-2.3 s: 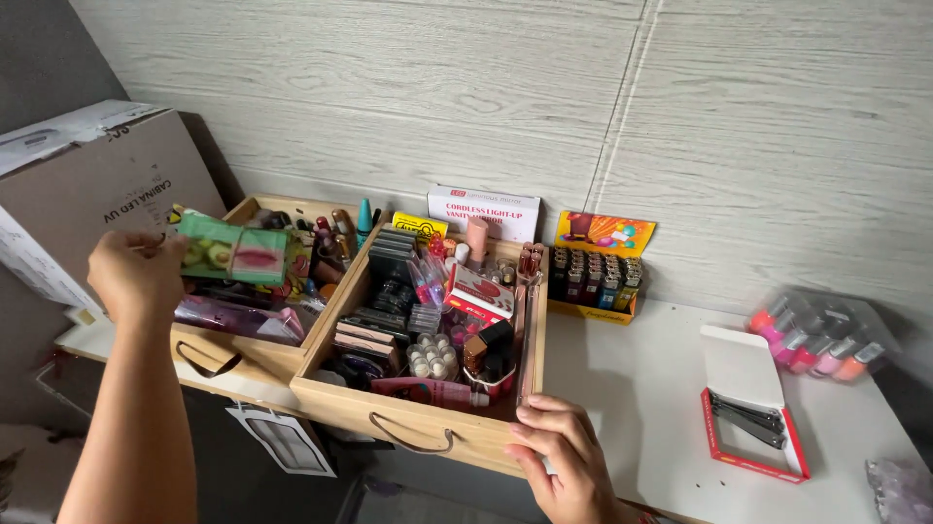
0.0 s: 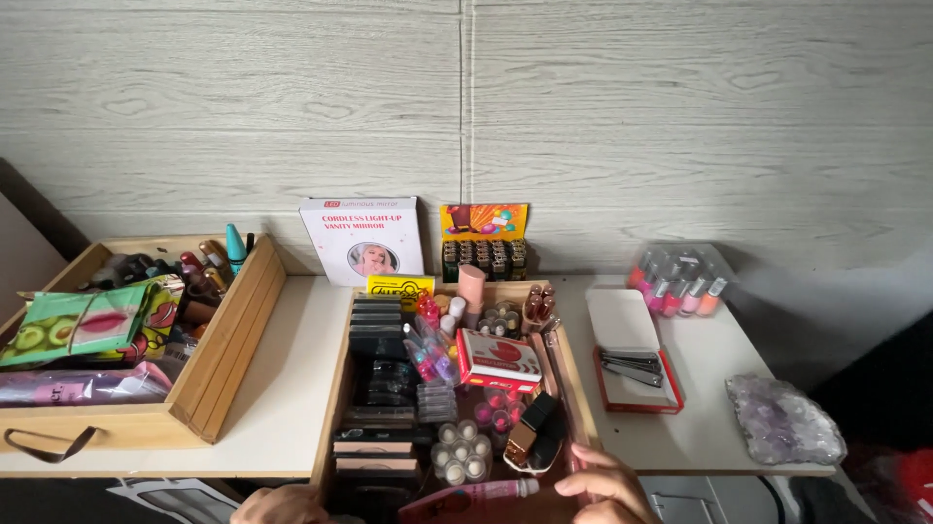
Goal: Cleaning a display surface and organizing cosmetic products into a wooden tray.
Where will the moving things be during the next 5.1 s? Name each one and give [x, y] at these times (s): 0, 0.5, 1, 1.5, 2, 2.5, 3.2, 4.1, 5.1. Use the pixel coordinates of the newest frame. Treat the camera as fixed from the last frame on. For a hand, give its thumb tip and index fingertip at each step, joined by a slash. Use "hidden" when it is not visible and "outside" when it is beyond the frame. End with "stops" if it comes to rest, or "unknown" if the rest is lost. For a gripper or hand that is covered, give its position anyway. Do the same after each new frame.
wooden tray of makeup compacts and lipsticks: [449, 400] [472, 382] [471, 385] [478, 393] stops
red and white nail clipper box: [636, 376] [636, 376] [636, 376] [629, 371] [650, 380] [677, 356] [410, 413] [411, 443] [411, 443]
red and white nail clipper box: [499, 360] [499, 360] [499, 360] [499, 360] [528, 336] [420, 295] [286, 408] [447, 405] [470, 410]
left hand: [330, 505]/outside [366, 458]/[370, 473] [366, 471]/[359, 457] [507, 387]/[504, 318] [520, 351]/[518, 293] [419, 320]/[398, 268] [326, 426]/[312, 375] [466, 411]/[466, 338] [459, 353]/[472, 345]
right hand: [574, 523]/outside [565, 504]/[587, 486] [681, 417]/[710, 373] [635, 409]/[671, 307] [637, 413]/[693, 326] [659, 404]/[742, 295] [416, 473]/[449, 320] [483, 413]/[499, 334] [492, 425]/[501, 335]

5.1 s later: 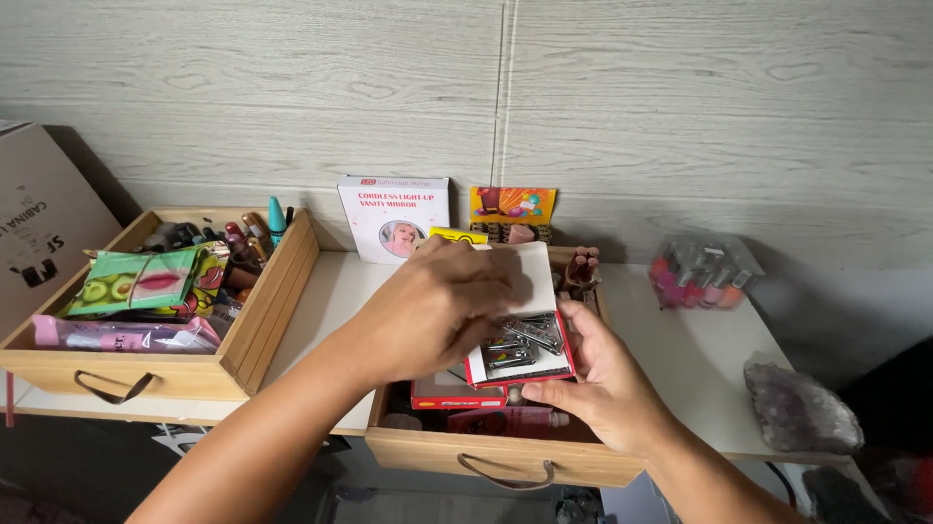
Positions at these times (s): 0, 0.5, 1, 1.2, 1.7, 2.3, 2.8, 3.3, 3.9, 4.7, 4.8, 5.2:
red and white nail clipper box: [519, 348] [529, 335] [537, 332] [539, 330] [536, 328] [529, 321] [539, 318] [535, 319] [541, 325] [544, 321] [542, 317] [548, 312]
bunch of metal nail clippers: [507, 352] [519, 340] [528, 331] [533, 327] [510, 309] [477, 284] [468, 376] [460, 386] stops
bunch of metal nail clippers: [536, 330] [536, 330] [536, 330] [536, 330] [536, 330] [536, 330] hidden hidden [545, 306] [545, 295] [524, 297] [473, 363]
left hand: [494, 320]/[506, 313] [505, 353]/[518, 326] [518, 329]/[532, 297] [529, 334]/[537, 287] [526, 316]/[529, 292] [464, 300]/[466, 280] [460, 383]/[444, 378] [467, 355]/[451, 352] [515, 324]/[533, 298] [527, 317]/[537, 273] [513, 317]/[523, 286] [453, 372]/[459, 357]
right hand: [520, 389]/[530, 309] [524, 373]/[541, 300] [520, 368]/[539, 297] [520, 366]/[539, 296] [521, 362]/[536, 298] [530, 361]/[549, 299] [538, 349]/[558, 294] [536, 351]/[555, 291] [530, 363]/[546, 296] [530, 358]/[548, 294] [534, 355]/[554, 292] [547, 343]/[569, 289]

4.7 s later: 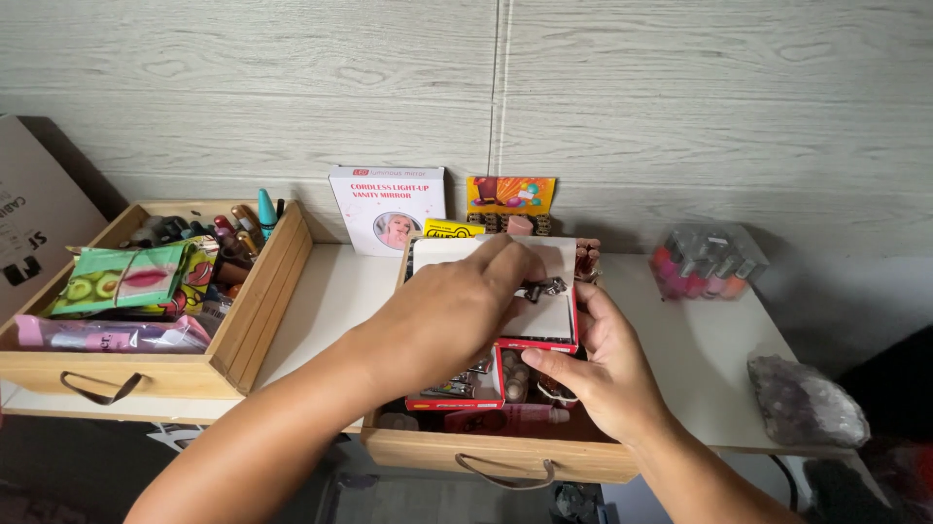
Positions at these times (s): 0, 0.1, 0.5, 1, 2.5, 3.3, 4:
red and white nail clipper box: [541, 314] [539, 309] [544, 303] [546, 303] [557, 296] [559, 299] [615, 288]
bunch of metal nail clippers: [541, 290] [519, 293] [468, 358] [471, 359] [470, 361] [465, 352] hidden
left hand: [523, 311]/[533, 265] [508, 312]/[518, 279] [448, 367]/[454, 351] [452, 362]/[451, 361] [485, 324]/[483, 322] [468, 362]/[480, 346] [473, 380]/[492, 352]
right hand: [527, 353]/[545, 286] [531, 349]/[551, 284] [544, 337]/[567, 280] [544, 339]/[567, 281] [554, 334]/[581, 279] [550, 334]/[578, 277] [607, 320]/[637, 262]

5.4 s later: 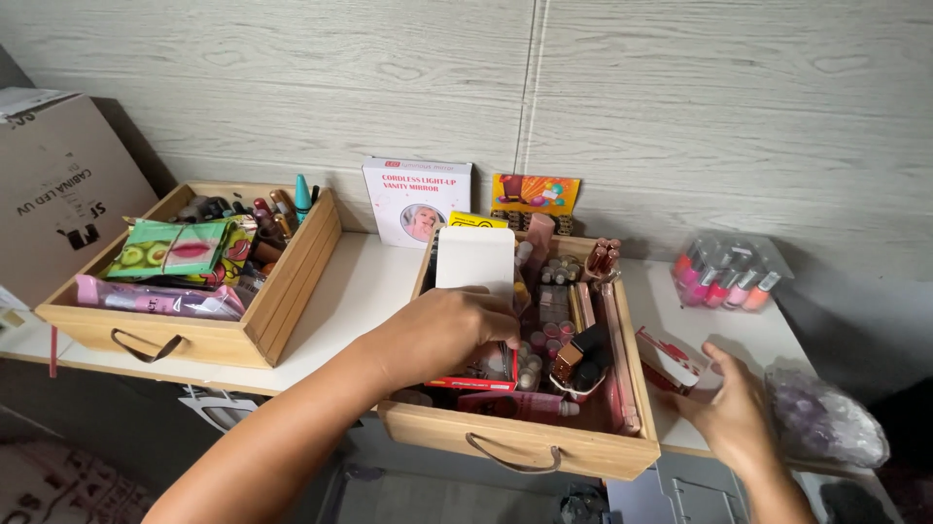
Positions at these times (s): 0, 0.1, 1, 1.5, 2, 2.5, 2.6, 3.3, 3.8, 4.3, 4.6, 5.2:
red and white nail clipper box: [481, 362] [481, 362] [483, 352] [472, 352] [470, 351] [472, 349] [474, 350] [473, 344] [471, 343] [471, 343] [470, 341] [599, 290]
left hand: [487, 347]/[506, 349] [492, 342]/[497, 347] [468, 352]/[469, 325] [455, 339]/[480, 342] [426, 313]/[439, 305] [432, 334]/[427, 262] [436, 359]/[445, 316] [449, 377]/[444, 348] [448, 377]/[445, 365] [446, 389]/[435, 371] [444, 376]/[431, 375] [554, 331]/[543, 325]
right hand: [661, 393]/[710, 344] [678, 397]/[723, 341] [522, 389]/[517, 371] [517, 382]/[515, 380] [512, 381]/[518, 383] [511, 381]/[518, 375] [514, 384]/[526, 374] [501, 370]/[500, 351] [505, 373]/[502, 370] [506, 395]/[508, 372] [504, 373]/[504, 373] [638, 333]/[636, 328]

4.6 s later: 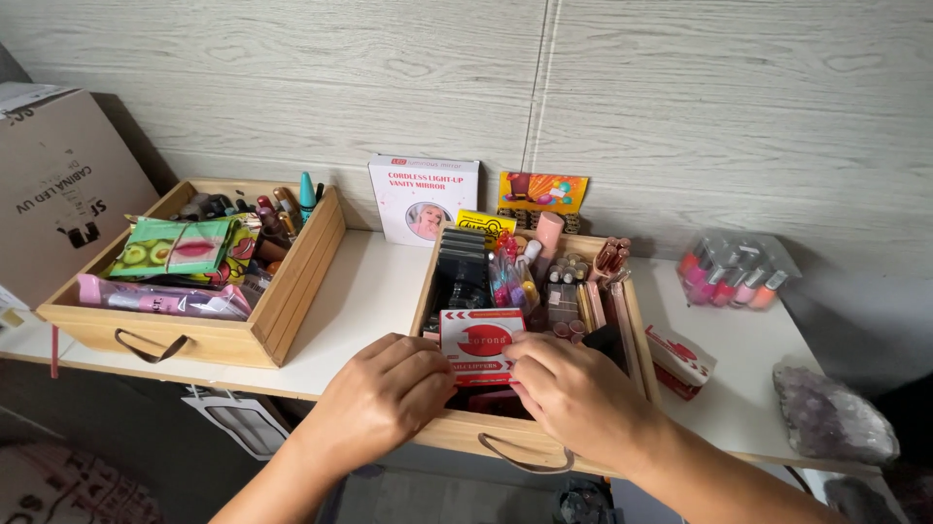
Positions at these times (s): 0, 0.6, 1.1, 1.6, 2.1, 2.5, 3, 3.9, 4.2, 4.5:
red and white nail clipper box: [483, 345] [617, 294] [692, 335] [496, 341] [477, 353] [480, 354] [475, 363] [482, 360] [485, 362] [481, 384]
red and white nail clipper box: [678, 361] hidden hidden [673, 359] [661, 353] [656, 350] [651, 344] [637, 352] [659, 359] [698, 347]
left hand: [458, 380]/[444, 379] [574, 336]/[562, 329] [654, 375]/[718, 277] [483, 392]/[531, 283] [457, 402]/[511, 298] [461, 406]/[515, 302] [453, 411]/[508, 313] [473, 414]/[516, 310] [504, 430]/[501, 302] [499, 456]/[492, 306]
right hand: [516, 376]/[516, 377] [658, 337]/[656, 332] [727, 370]/[736, 348] [670, 370]/[664, 349] [669, 376]/[658, 359] [679, 379]/[653, 368] [677, 389]/[633, 346] [675, 413]/[632, 341] [669, 359]/[647, 343] [668, 336]/[670, 327]

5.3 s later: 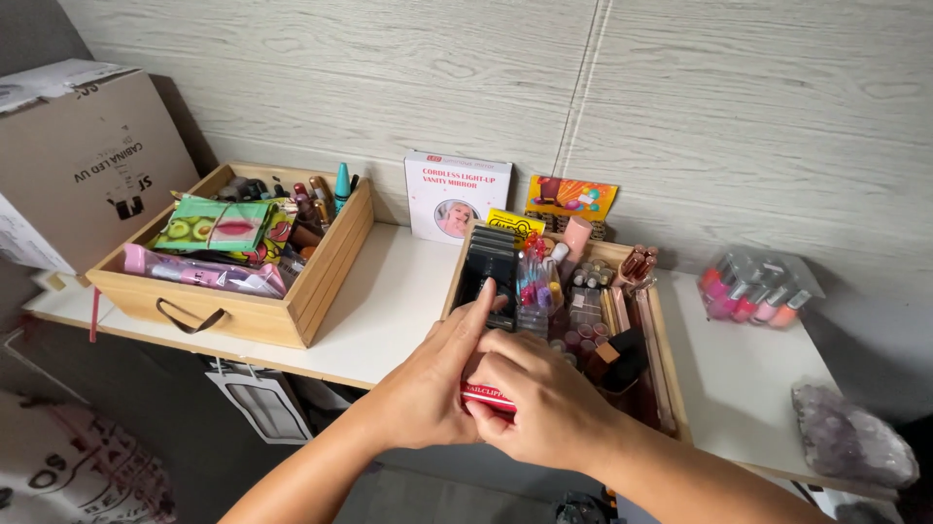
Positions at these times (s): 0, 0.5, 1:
red and white nail clipper box: [478, 387] [505, 377] [374, 288]
red and white nail clipper box: [490, 402] [492, 409] [380, 310]
left hand: [492, 413]/[486, 287] [513, 428]/[528, 334] [389, 319]/[368, 257]
right hand: [479, 396]/[483, 389] [514, 453]/[520, 418] [718, 516]/[732, 467]

